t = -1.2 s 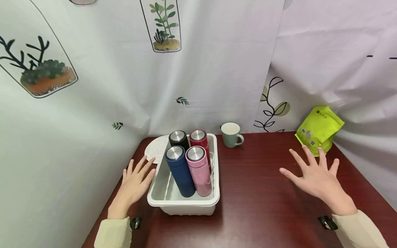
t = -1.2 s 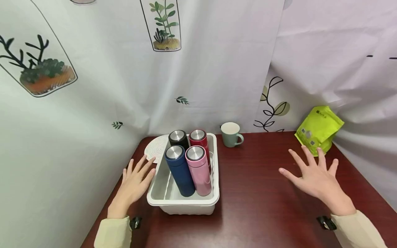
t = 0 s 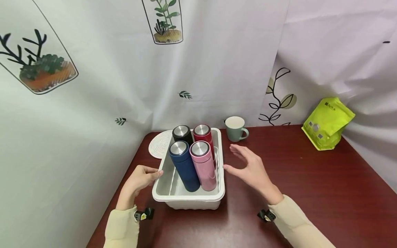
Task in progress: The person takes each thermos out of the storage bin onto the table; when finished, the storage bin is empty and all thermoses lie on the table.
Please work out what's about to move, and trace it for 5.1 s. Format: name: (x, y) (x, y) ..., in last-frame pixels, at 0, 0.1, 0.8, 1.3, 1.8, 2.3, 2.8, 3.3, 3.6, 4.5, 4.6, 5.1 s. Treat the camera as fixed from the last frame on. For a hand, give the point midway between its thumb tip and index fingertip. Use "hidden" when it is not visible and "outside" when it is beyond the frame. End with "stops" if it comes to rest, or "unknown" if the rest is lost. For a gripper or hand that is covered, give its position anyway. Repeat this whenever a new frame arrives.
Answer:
pink thermos: (204, 166) (204, 166) (204, 165) (204, 167) (204, 162) (208, 151) (213, 139) (227, 128) (234, 127) (241, 133) (240, 134) (240, 140)
right hand: (225, 157) (219, 158) (197, 161) (197, 161) (198, 157) (202, 143) (209, 128) (222, 120) (231, 119) (237, 126) (237, 127) (237, 133)

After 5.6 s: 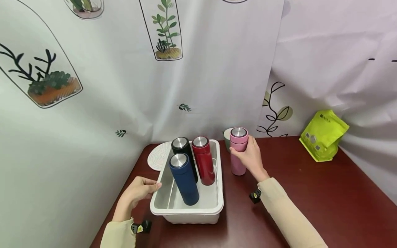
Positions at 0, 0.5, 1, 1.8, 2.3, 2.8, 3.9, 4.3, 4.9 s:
pink thermos: (239, 151) (234, 151) (230, 148) stops
right hand: (236, 144) (238, 141) (239, 137) (210, 142) (201, 147) (197, 153) (202, 149) (200, 149) (199, 148)

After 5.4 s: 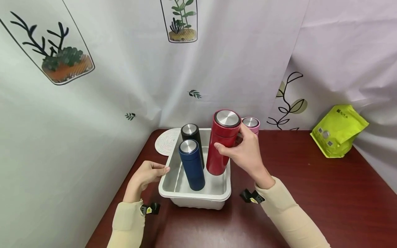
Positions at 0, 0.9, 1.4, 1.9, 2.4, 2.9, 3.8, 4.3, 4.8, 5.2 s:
red thermos: (221, 143) (237, 135) (245, 136) (252, 140) (261, 143) (271, 146) (278, 145) stops
right hand: (218, 134) (234, 129) (243, 129) (251, 132) (259, 135) (270, 139) (278, 136) (280, 134) (285, 135) (290, 136)

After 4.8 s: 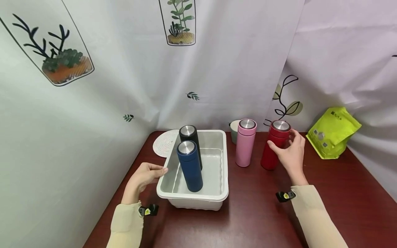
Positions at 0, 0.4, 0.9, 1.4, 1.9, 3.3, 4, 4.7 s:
right hand: (281, 136) (286, 137) (284, 133) (258, 137) (240, 141) (202, 153) (189, 158) (185, 161)

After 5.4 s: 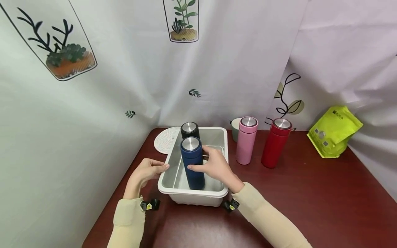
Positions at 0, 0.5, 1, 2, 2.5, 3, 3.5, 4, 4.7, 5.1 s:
blue thermos: (194, 163) (196, 162) (200, 160) (219, 140) (230, 135) (244, 134) (258, 136) (260, 145) (272, 152) (279, 153)
right hand: (188, 159) (190, 159) (195, 157) (219, 138) (232, 135) (247, 133) (261, 136) (263, 144) (274, 150) (281, 150)

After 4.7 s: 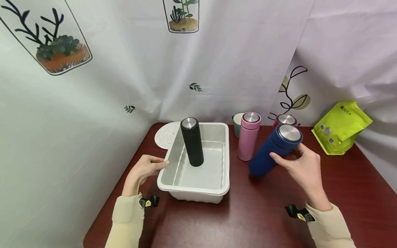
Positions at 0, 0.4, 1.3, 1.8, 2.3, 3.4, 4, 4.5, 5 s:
blue thermos: (275, 150) (282, 152) (300, 150) (310, 147) (310, 144) stops
right hand: (277, 149) (284, 149) (303, 147) (312, 143) (313, 139) (321, 145) (308, 147) (292, 145) (273, 141)

